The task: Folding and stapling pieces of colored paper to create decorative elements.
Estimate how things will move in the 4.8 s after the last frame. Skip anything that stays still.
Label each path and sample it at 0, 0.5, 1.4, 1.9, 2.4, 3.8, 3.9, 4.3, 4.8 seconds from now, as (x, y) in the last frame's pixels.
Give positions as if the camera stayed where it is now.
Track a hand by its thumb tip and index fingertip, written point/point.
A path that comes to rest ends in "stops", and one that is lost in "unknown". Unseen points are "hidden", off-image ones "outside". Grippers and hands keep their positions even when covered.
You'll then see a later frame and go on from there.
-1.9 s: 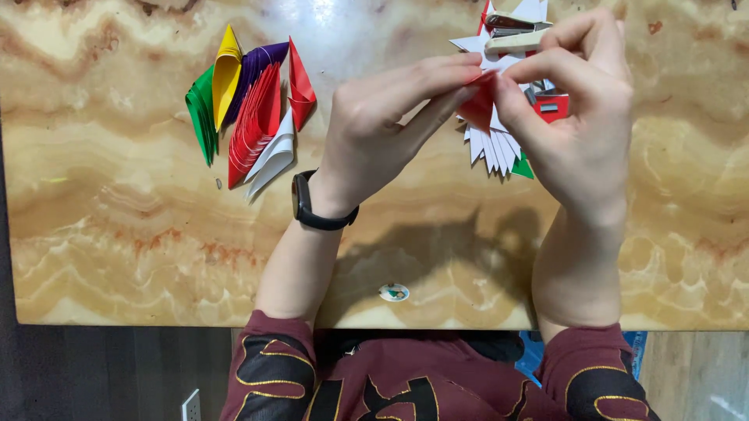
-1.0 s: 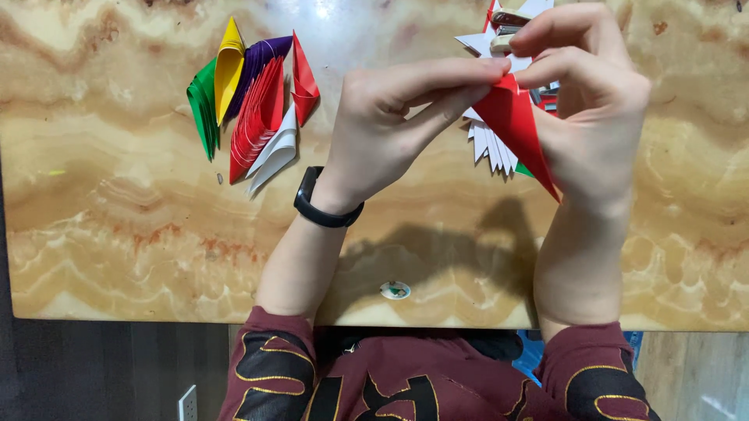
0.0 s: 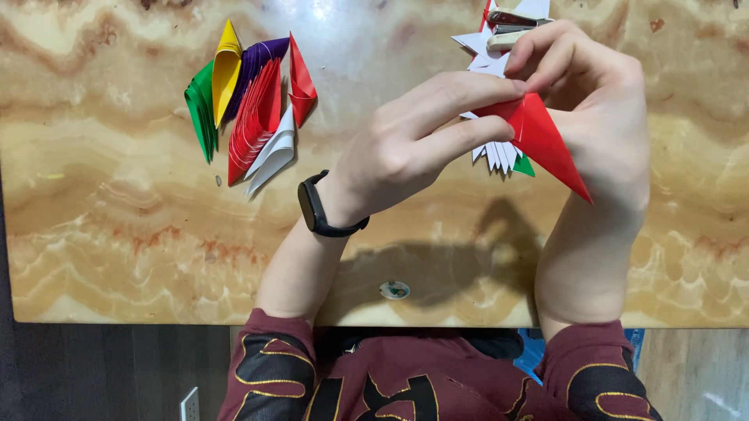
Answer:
red paper cone: (538, 132) (542, 133) (511, 65) (503, 59) (503, 64) (497, 80) (498, 81) (501, 81) (463, 51)
left hand: (494, 135)/(504, 116) (493, 143)/(511, 121) (488, 98)/(490, 62) (480, 80)/(478, 47) (478, 74)/(475, 49) (474, 82)/(480, 64) (474, 82)/(483, 67) (479, 83)/(485, 70) (434, 41)/(441, 19)
right hand: (496, 114)/(529, 103) (503, 111)/(530, 104) (521, 83)/(527, 71) (523, 64)/(492, 47) (496, 89)/(491, 50) (495, 90)/(499, 81) (496, 93)/(500, 82) (501, 93)/(506, 83) (516, 49)/(525, 9)

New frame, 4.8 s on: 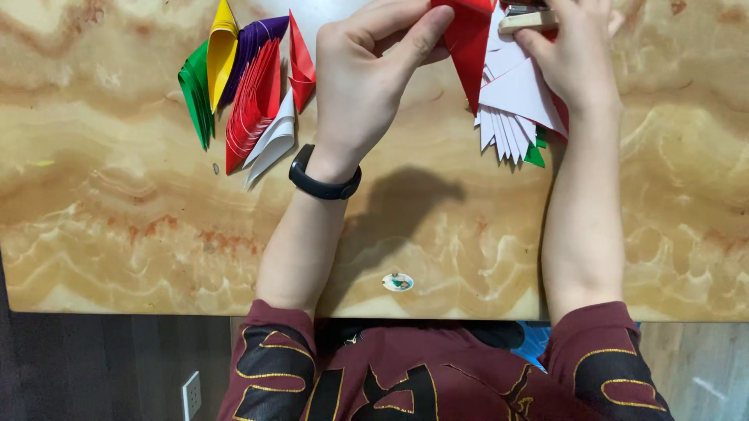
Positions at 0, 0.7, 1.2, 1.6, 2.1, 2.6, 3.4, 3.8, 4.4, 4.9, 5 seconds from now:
red paper cone: (468, 35) (469, 28) (496, 32) (508, 39) (425, 29) outside outside outside (509, 56) (511, 117) (510, 132)
cream stapler: (529, 18) (524, 51) (529, 66) (539, 69) (496, 66) (426, 136) stops
left hand: (439, 24)/(445, 1) (444, 25)/(440, 1) (470, 53)/(471, 30) (502, 96)/(492, 38) (393, 3)/outside outside outside outside (484, 115)/(474, 100) (482, 168)/(467, 151) (479, 183)/(466, 160)
right hand: (519, 37)/outside (520, 92)/(526, 18) (513, 106)/(536, 32) (519, 103)/(552, 40) (483, 110)/(491, 40) (540, 210)/(534, 220) (611, 365)/(578, 359) (595, 331)/(589, 333) (631, 67)/outside (566, 103)/(590, 66) (576, 108)/(602, 77)

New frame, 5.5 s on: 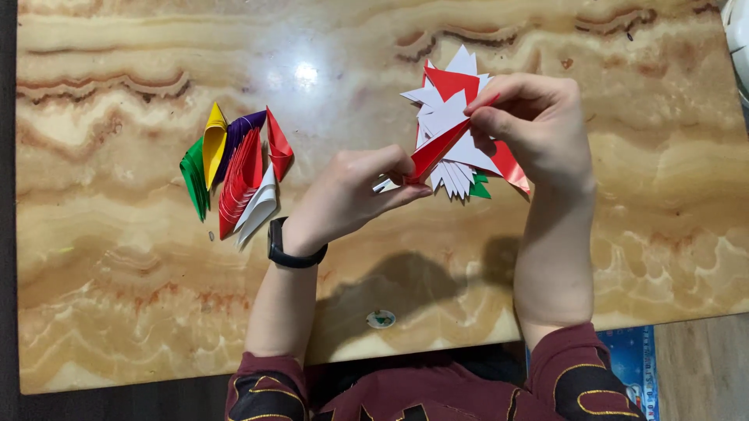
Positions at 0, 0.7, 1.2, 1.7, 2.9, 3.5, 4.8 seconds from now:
red paper cone: (435, 150) (432, 128) (427, 148) (427, 162) (334, 124) (217, 163) (212, 165)
left hand: (423, 193)/(407, 182) (441, 179)/(415, 94) (421, 158)/(427, 142) (413, 161)/(421, 161) (336, 136)/(337, 114) (238, 136)/(232, 142) (394, 142)/(381, 169)
right hand: (478, 117)/(474, 108) (472, 93)/(458, 95) (436, 106)/(436, 118) (458, 100)/(460, 103) (533, 90)/(513, 81) (549, 55)/(532, 67) (459, 155)/(456, 126)

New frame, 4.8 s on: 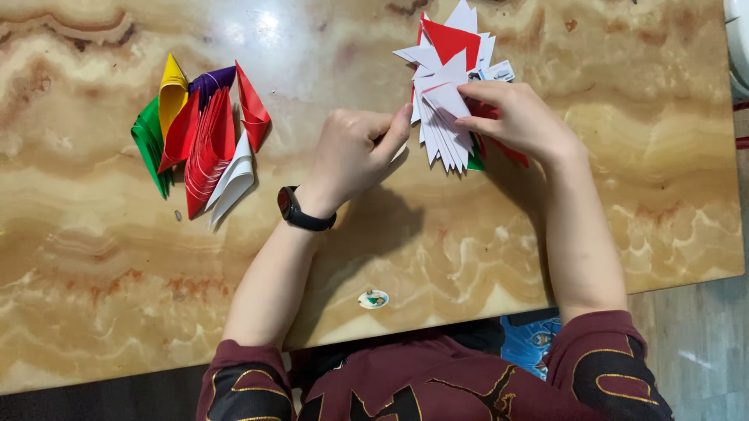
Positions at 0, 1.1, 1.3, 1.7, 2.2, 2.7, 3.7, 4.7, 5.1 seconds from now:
cream stapler: (399, 152) hidden hidden hidden (375, 164) (355, 97) (368, 92) stops
red paper triangle with white back: (459, 103) (451, 100) (464, 86) (415, 131) (296, 132) (295, 155) (361, 198) (362, 189) (375, 176)
left hand: (404, 114)/(385, 145) (412, 123)/(398, 158) (411, 120)/(400, 148) (409, 126)/(408, 91) (281, 125)/(282, 134) (294, 145)/(291, 146) (355, 201)/(334, 180) (355, 182)/(345, 137) (360, 159)/(367, 157)
right hand: (464, 123)/(461, 90) (482, 120)/(472, 104) (502, 91)/(501, 83) (455, 133)/(463, 125) (387, 179)/(369, 133) (372, 130)/(346, 83) (390, 202)/(387, 197) (374, 182)/(363, 137) (385, 147)/(378, 139)

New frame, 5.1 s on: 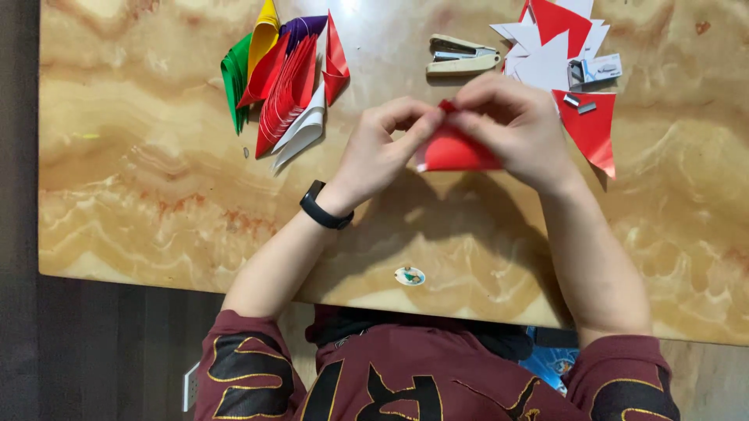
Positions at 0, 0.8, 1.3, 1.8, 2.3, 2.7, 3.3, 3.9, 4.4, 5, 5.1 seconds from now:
red paper triangle with white back: (454, 145) (523, 132) (527, 136) (528, 139) (528, 123) (527, 106) (488, 83) (496, 142) (502, 141) (582, 111) (579, 107)
left hand: (438, 125)/(445, 124) (500, 120)/(503, 112) (500, 128)/(505, 116) (499, 134)/(504, 118) (495, 125)/(493, 117) (477, 103)/(477, 93) (449, 65)/(446, 63) (495, 122)/(490, 115) (498, 126)/(498, 119) (479, 115)/(481, 110) (476, 112)/(478, 108)
right hand: (464, 118)/(459, 108) (527, 79)/(527, 74) (531, 80)/(536, 77) (531, 82)/(533, 80) (567, 64)/(573, 63) (613, 48)/(618, 43) (615, 47)/(618, 36) (506, 135)/(517, 121) (510, 131)/(518, 107) (627, 59)/(629, 50) (634, 55)/(637, 45)

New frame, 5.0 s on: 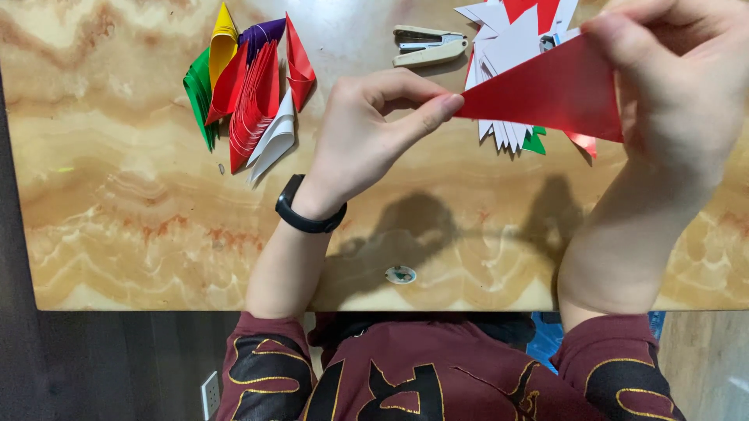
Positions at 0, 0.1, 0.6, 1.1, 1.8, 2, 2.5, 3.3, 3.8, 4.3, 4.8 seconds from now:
red paper triangle with white back: (559, 91) (556, 88) (586, 49) (447, 114) (437, 154) (436, 152) (445, 159) (443, 173) (444, 174) (437, 174) (440, 184)
left hand: (450, 107)/(453, 101) (447, 104)/(450, 99) (396, 62)/(411, 74) (408, 45)/(466, 58) (405, 153)/(397, 118) (432, 200)/(435, 169) (428, 162)/(427, 140) (424, 189)/(423, 176) (428, 186)/(428, 184) (427, 185)/(420, 186) (423, 180)/(420, 177)
right hand: (605, 31)/(606, 21) (611, 26)/(613, 16) outside (438, 160)/(422, 167) (446, 179)/(444, 175) (447, 190)/(441, 176) (434, 224)/(432, 184) (440, 199)/(444, 187) (447, 196)/(448, 189) (456, 190)/(454, 184) (458, 177)/(456, 174)

